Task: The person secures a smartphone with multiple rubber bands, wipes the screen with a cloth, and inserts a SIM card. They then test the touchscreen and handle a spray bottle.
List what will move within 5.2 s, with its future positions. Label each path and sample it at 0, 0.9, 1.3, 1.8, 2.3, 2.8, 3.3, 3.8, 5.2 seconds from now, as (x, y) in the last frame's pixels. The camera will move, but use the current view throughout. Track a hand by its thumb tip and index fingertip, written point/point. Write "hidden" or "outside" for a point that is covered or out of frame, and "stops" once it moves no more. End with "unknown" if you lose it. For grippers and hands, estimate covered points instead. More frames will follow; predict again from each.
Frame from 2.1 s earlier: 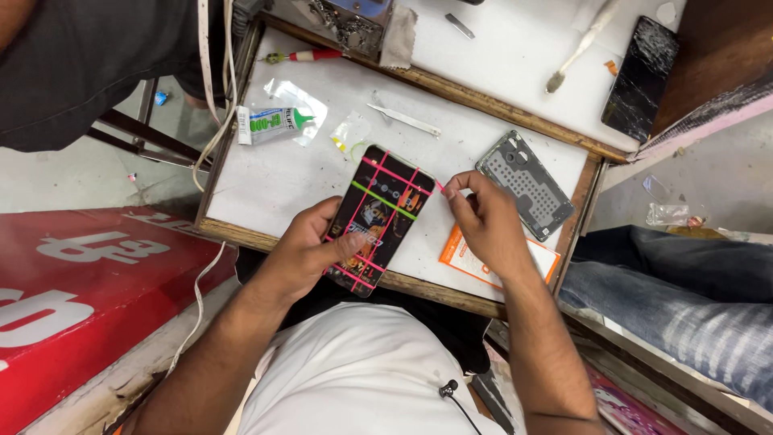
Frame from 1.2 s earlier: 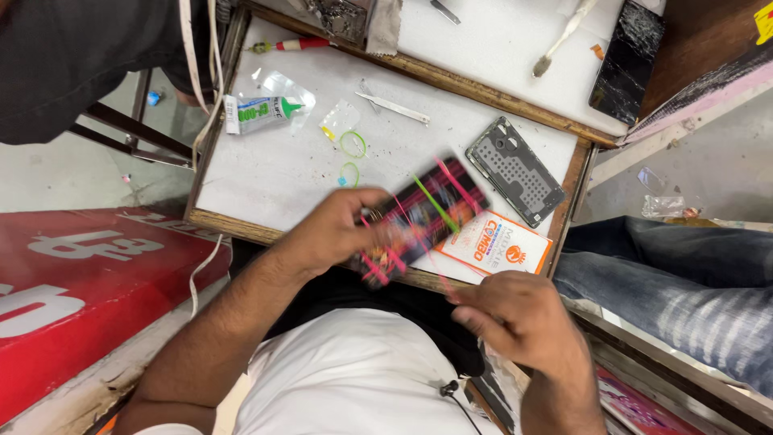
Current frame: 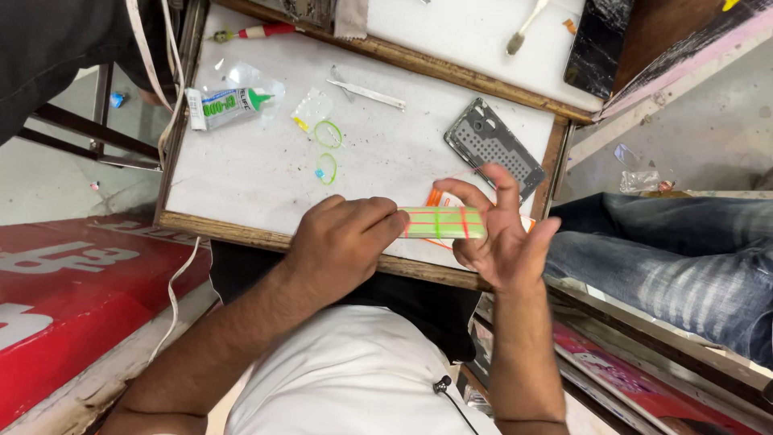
smartphone wrapped in rubber bands: (425, 222) (407, 205) (419, 214) (421, 190) (407, 200) (418, 195) (433, 193) stops
left hand: (387, 233)/(401, 220) (394, 223)/(370, 181) (404, 231)/(381, 196) (331, 169)/(339, 155) (373, 159)/(384, 140) (401, 235)/(404, 190) (370, 242)/(382, 226) (408, 260)/(410, 216) (370, 248)/(382, 241)
right hand: (564, 221)/(483, 171) (436, 229)/(441, 220) (447, 238)/(463, 212) (434, 234)/(443, 200) (475, 202)/(394, 179) (473, 204)/(403, 185) (480, 207)/(418, 177) (483, 216)/(420, 182) (487, 211)/(416, 180)

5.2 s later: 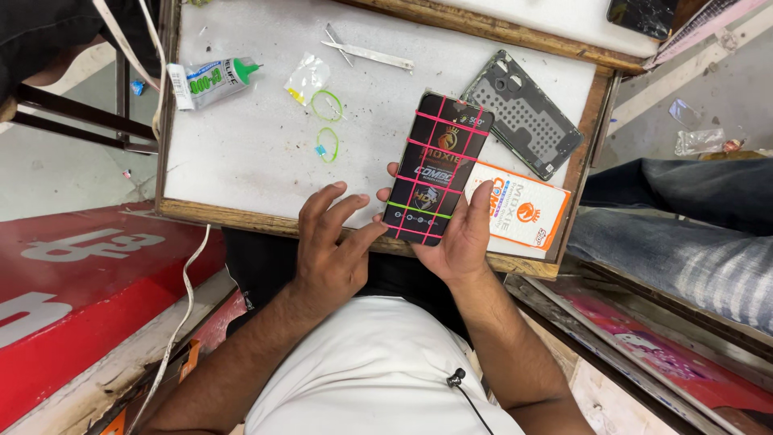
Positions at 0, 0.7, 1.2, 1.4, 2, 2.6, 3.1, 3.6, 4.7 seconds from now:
left hand: (370, 233)/(381, 224) (409, 255)/(416, 225) (423, 226)/(424, 179) (424, 200)/(417, 148) (428, 218)/(428, 174) (421, 230)/(420, 197) (402, 264)/(409, 245) (403, 264)/(412, 245) (416, 268)/(422, 244)

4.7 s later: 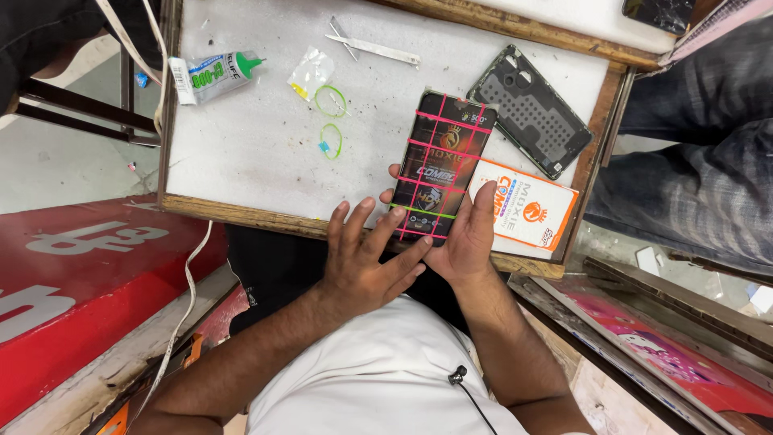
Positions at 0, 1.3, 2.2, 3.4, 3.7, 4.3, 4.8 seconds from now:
left hand: (421, 266)/(427, 242) (400, 259)/(398, 245) (409, 262)/(412, 249) (435, 190)/(433, 140) (437, 202)/(436, 154) (432, 211)/(434, 165) (428, 223)/(436, 174)
right hand: (502, 184)/(416, 158) (510, 188)/(428, 159) (513, 193)/(428, 165) stops

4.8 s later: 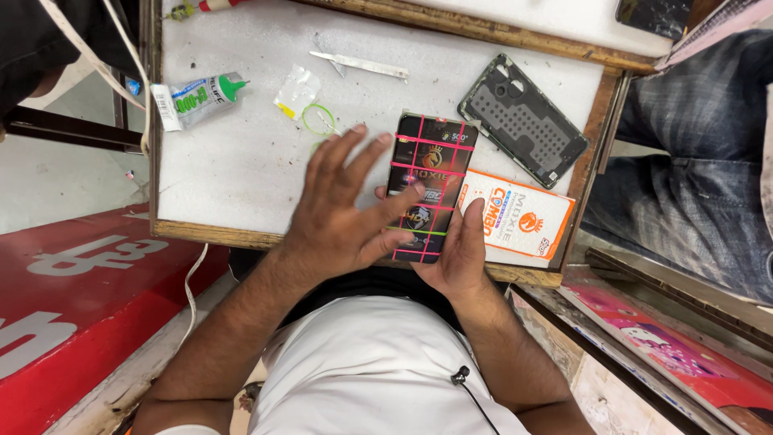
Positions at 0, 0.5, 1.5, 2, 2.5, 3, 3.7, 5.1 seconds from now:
smartphone wrapped in rubber bands: (426, 188) (423, 193) (424, 191) (425, 190) (425, 189) (426, 191) (429, 191) (402, 211)
left hand: (411, 234)/(416, 184) (408, 227)/(406, 168) (408, 236)/(406, 173) (415, 244)/(414, 191) (411, 230)/(409, 167) (414, 243)/(412, 184) (406, 237)/(404, 185) (416, 168)/(411, 131)
right hand: (487, 203)/(417, 170) (484, 202)/(415, 173) (487, 200)/(416, 169) (486, 206)/(415, 172) (487, 200)/(416, 169) (489, 204)/(418, 170) (492, 202)/(418, 172) (458, 224)/(403, 181)

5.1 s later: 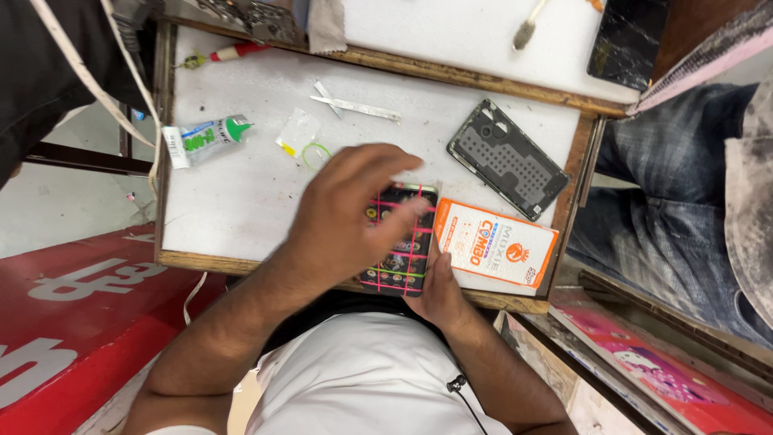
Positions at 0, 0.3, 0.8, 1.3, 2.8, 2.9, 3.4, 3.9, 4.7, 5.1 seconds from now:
smartphone wrapped in rubber bands: (399, 239) (395, 246) (390, 250) (395, 260) (405, 230) (403, 229) (393, 241) (402, 261) (378, 235) (350, 238)
left hand: (413, 203)/(408, 170) (426, 193)/(418, 195) (383, 174)/(385, 178) (360, 211)/(372, 184) (412, 280)/(371, 178) (416, 286)/(367, 179) (390, 276)/(361, 190) (388, 269)/(370, 221) (365, 219)/(297, 163) (332, 240)/(335, 156)
right hand: (452, 254)/(400, 210) (441, 263)/(398, 209) (441, 268)/(384, 217) (461, 235)/(380, 239) (442, 243)/(401, 222) (436, 243)/(398, 217) (461, 275)/(450, 236) (454, 284)/(463, 275) (436, 284)/(444, 269) (402, 290)/(410, 279)

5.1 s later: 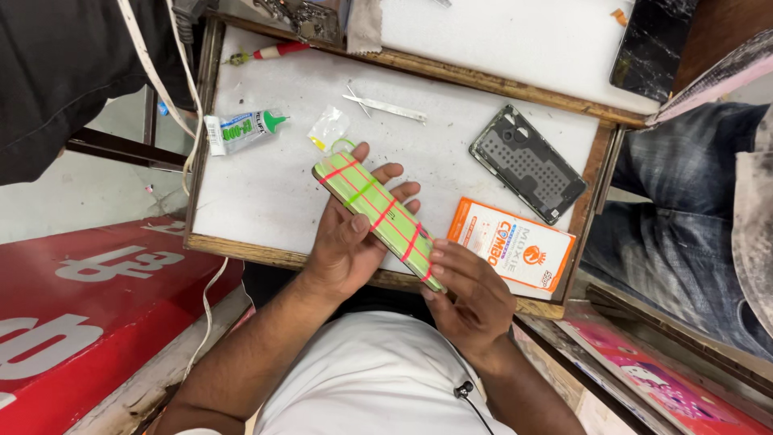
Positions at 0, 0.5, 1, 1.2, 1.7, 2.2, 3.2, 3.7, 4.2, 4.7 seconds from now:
smartphone wrapped in rubber bands: (380, 221) (368, 213) (366, 213) (372, 212) (402, 214) (501, 224) (439, 215) stops
small grey cloth: (365, 25) (365, 25) (365, 25) (365, 25) (365, 25) (365, 25) (339, 176) (311, 255) (299, 242) (381, 129)
left hand: (364, 220)/(365, 144) (389, 252)/(345, 142) (395, 246)/(340, 147) (401, 240)/(344, 147) (426, 220)/(370, 150) (255, 144)/(255, 146) (326, 183)/(336, 156) (301, 242)/(310, 226) (286, 246)/(298, 231) (376, 139)/(378, 124)
right hand: (425, 277)/(435, 265) (436, 268)/(443, 264) (429, 271)/(444, 252) (439, 262)/(439, 261) (433, 249)/(440, 237) (521, 246)/(528, 221) (487, 189)/(492, 174) outside unknown

